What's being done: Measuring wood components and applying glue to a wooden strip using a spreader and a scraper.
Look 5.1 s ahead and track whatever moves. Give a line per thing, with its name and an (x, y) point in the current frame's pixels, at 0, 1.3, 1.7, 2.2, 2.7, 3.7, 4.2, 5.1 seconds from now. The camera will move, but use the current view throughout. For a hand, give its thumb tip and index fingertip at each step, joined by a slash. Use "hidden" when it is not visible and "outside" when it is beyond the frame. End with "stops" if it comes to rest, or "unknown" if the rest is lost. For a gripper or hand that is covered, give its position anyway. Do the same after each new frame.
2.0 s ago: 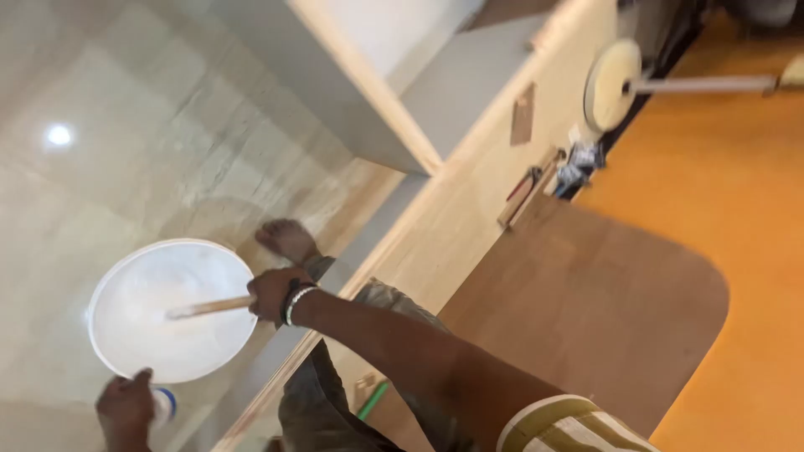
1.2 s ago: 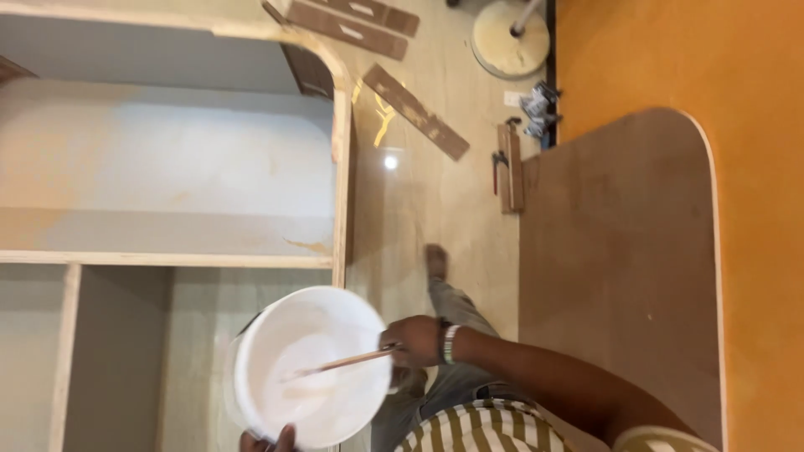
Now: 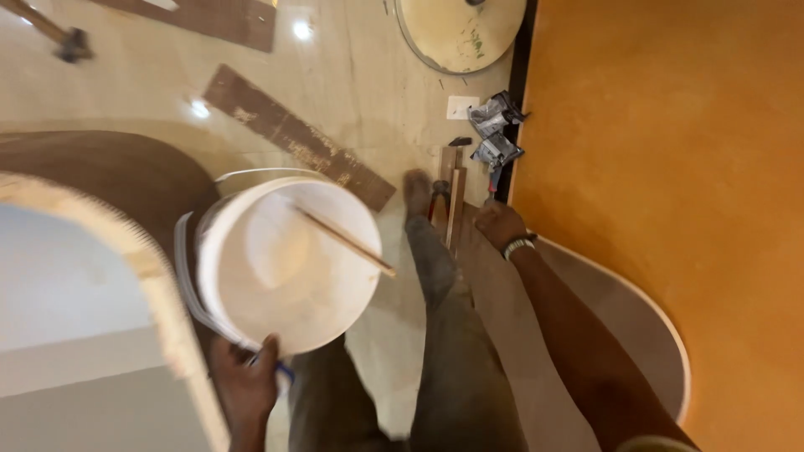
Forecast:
white plastic glue bucket: (289, 265) (293, 256) (300, 232) (284, 235) (266, 264) (304, 227) (334, 226) (340, 228)
wooden glue spreader stick: (342, 237) (346, 240) (327, 212) (313, 239) (298, 265) (329, 214) (330, 213) (345, 232)
white rectangular scraper card: (462, 108) (461, 116) (436, 114) (354, 113) (265, 112) (425, 92) stops
blue and white tape measure: (276, 373) (326, 305) hidden hidden hidden hidden hidden hidden
left hand: (275, 340)/(251, 329) (293, 294)/(283, 292) (296, 281)/(286, 285) (302, 255)/(305, 252) (285, 337)/(290, 335) (283, 269)/(270, 272) (317, 261)/(293, 258) (315, 265)/(295, 262)
right hand: (476, 219)/(484, 212) (471, 123)/(471, 94) (447, 112)/(453, 101) unknown

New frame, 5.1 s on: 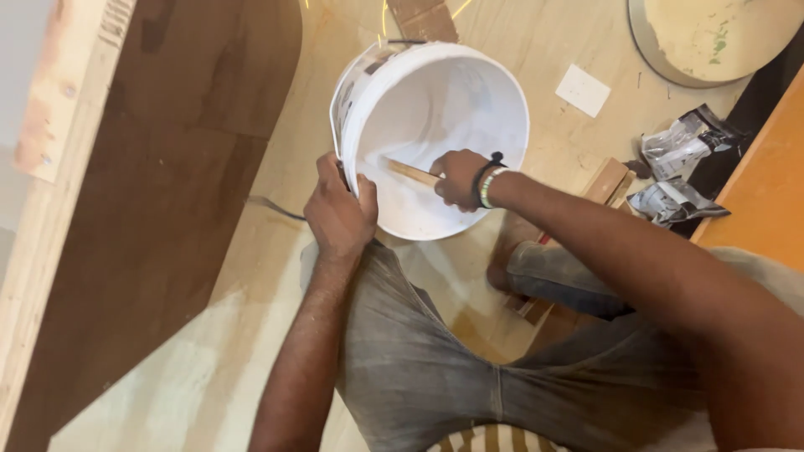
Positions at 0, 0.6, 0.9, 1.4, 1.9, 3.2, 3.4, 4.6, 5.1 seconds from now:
white plastic glue bucket: (432, 139) (425, 129) (434, 134) (436, 140) (361, 112) (355, 117) (354, 115) (427, 127) (435, 138)
wooden glue spreader stick: (421, 176) (427, 165) (459, 125) (414, 158) (462, 144) (494, 103) (502, 114) (410, 103) (467, 100)
left hand: (364, 177)/(341, 156) (354, 173)/(331, 157) (360, 172)/(336, 153) (363, 176)/(340, 157) (304, 174)/(291, 171) (309, 176)/(301, 169) (308, 175)/(299, 170) (358, 175)/(331, 156) (370, 181)/(344, 159)
right hand: (445, 192)/(442, 192) (458, 173)/(446, 167) (482, 144)/(483, 147) (444, 175)/(439, 163) (529, 174)/(514, 155) (532, 134)/(532, 126) (540, 133)/(538, 144) (461, 129)/(429, 106) (495, 128)/(483, 106)

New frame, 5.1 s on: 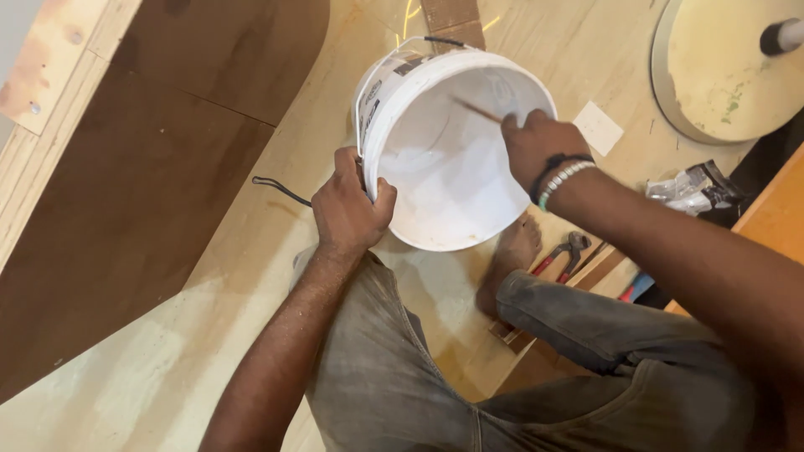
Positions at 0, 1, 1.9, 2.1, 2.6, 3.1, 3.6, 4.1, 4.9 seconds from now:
white plastic glue bucket: (456, 148) (427, 133) (355, 120) (359, 120) (365, 114) (372, 110) (413, 130) (436, 149) (437, 142)
wooden glue spreader stick: (490, 116) (449, 160) (520, 153) (518, 165) (520, 182) (573, 181) (558, 50) (440, 110) (429, 163)
blue and white tape measure: hidden hidden (317, 225) (325, 226) (332, 217) (327, 216) hidden hidden hidden
left hand: (382, 182)/(359, 156) (350, 174)/(330, 161) (299, 177)/(290, 172) (306, 175)/(297, 170) (312, 167)/(305, 158) (308, 166)/(298, 158) (346, 173)/(323, 161) (373, 181)/(345, 154) (366, 180)/(342, 157)
right hand: (515, 147)/(505, 123) (505, 179)/(486, 169) (540, 191)/(547, 174) (542, 196)/(546, 183) (550, 199)/(551, 217) (619, 204)/(608, 220) (628, 146)/(651, 152) (466, 142)/(458, 117) (458, 179)/(444, 161)

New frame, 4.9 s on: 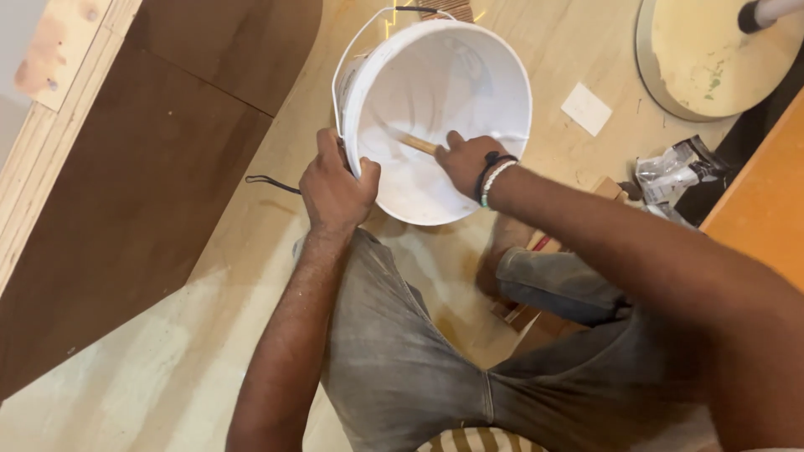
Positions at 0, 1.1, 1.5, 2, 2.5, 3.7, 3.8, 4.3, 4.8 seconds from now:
white plastic glue bucket: (436, 122) (434, 123) (407, 111) (385, 106) (361, 102) (414, 99) (433, 106) (443, 112) (449, 114)
wooden glue spreader stick: (427, 147) (435, 145) (494, 122) (515, 58) (484, 29) (533, 80) (494, 102) (430, 143) (454, 119)
left hand: (368, 162)/(344, 140) (362, 157)/(340, 138) (338, 150)/(319, 139) (324, 152)/(313, 138) (306, 146)/(295, 141) (340, 139)/(318, 125) (358, 141)/(332, 124) (373, 147)/(347, 124) (388, 148)/(358, 119)
right hand: (456, 161)/(441, 145) (471, 173)/(471, 152) (557, 162)/(541, 157) (556, 106)/(535, 123) (518, 54)/(515, 62) (607, 93)/(596, 97) (569, 111)/(555, 98) (463, 148)/(437, 136) (473, 138)/(474, 139)

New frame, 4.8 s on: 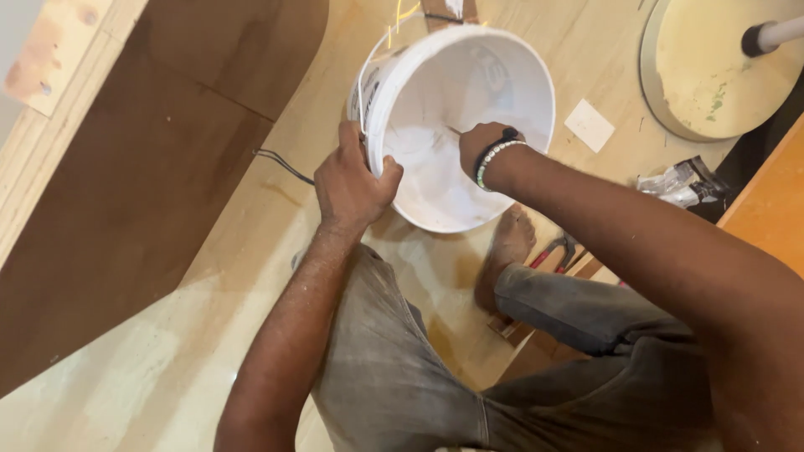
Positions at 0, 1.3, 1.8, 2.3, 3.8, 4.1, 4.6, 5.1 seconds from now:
white plastic glue bucket: (455, 128) (410, 120) (244, 179) (397, 125) (395, 85) (433, 107) (460, 135) (462, 147)
wooden glue spreader stick: (457, 132) (477, 148) (348, 191) hidden (549, 197) (603, 147) (456, 120) (470, 132)
left hand: (391, 161)/(362, 130) (334, 158)/(313, 143) (212, 255)/(185, 243) (351, 137)/(320, 123) (325, 134)/(316, 126) (351, 142)/(332, 127) (390, 162)/(362, 135) (396, 170)/(371, 139)
right hand: (476, 152)/(478, 153) (530, 185)/(518, 190) (426, 183)/(407, 203) (512, 142)/(493, 153) (588, 202)/(593, 212) (649, 170)/(636, 174) (475, 138)/(456, 118) (488, 156)/(489, 156)

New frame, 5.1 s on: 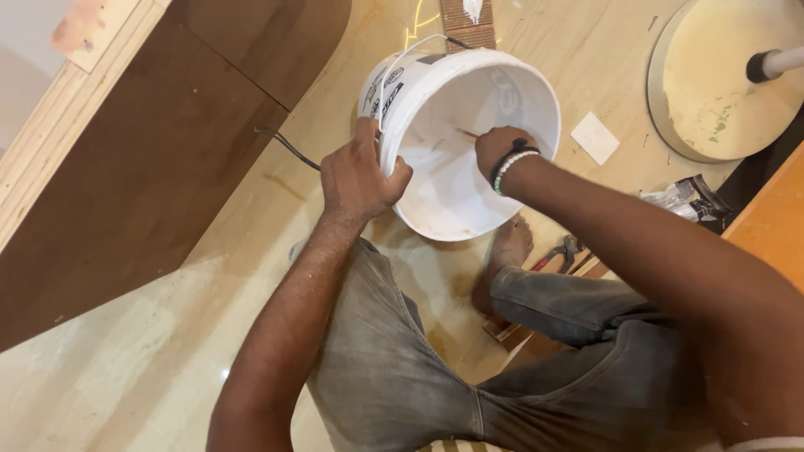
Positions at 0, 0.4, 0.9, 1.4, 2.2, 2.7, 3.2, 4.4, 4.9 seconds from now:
white plastic glue bucket: (461, 143) (462, 151) (455, 142) (427, 117) (389, 109) (371, 112) (372, 111) (369, 94) (369, 94)
wooden glue spreader stick: (471, 134) (426, 168) (434, 130) (500, 153) (518, 133) (501, 64) (519, 80) (428, 149) (428, 149)
blue and white tape measure: hidden hidden hidden hidden (340, 184) (332, 188) (333, 187) (297, 188) hidden
left hand: (397, 160)/(376, 129) (403, 165)/(385, 134) (387, 159)/(366, 128) (353, 139)/(335, 122) (335, 135)/(324, 122) (320, 137)/(313, 129) (320, 137)/(313, 127) (272, 124)/(287, 140) (358, 206)/(359, 189)
right hand: (487, 158)/(488, 158) (449, 175)/(455, 175) (462, 142)/(453, 138) (550, 189)/(535, 183) (543, 148)/(528, 160) (534, 91)/(531, 72) (557, 101)/(549, 92) (509, 116)/(497, 85) (597, 149)/(617, 124)

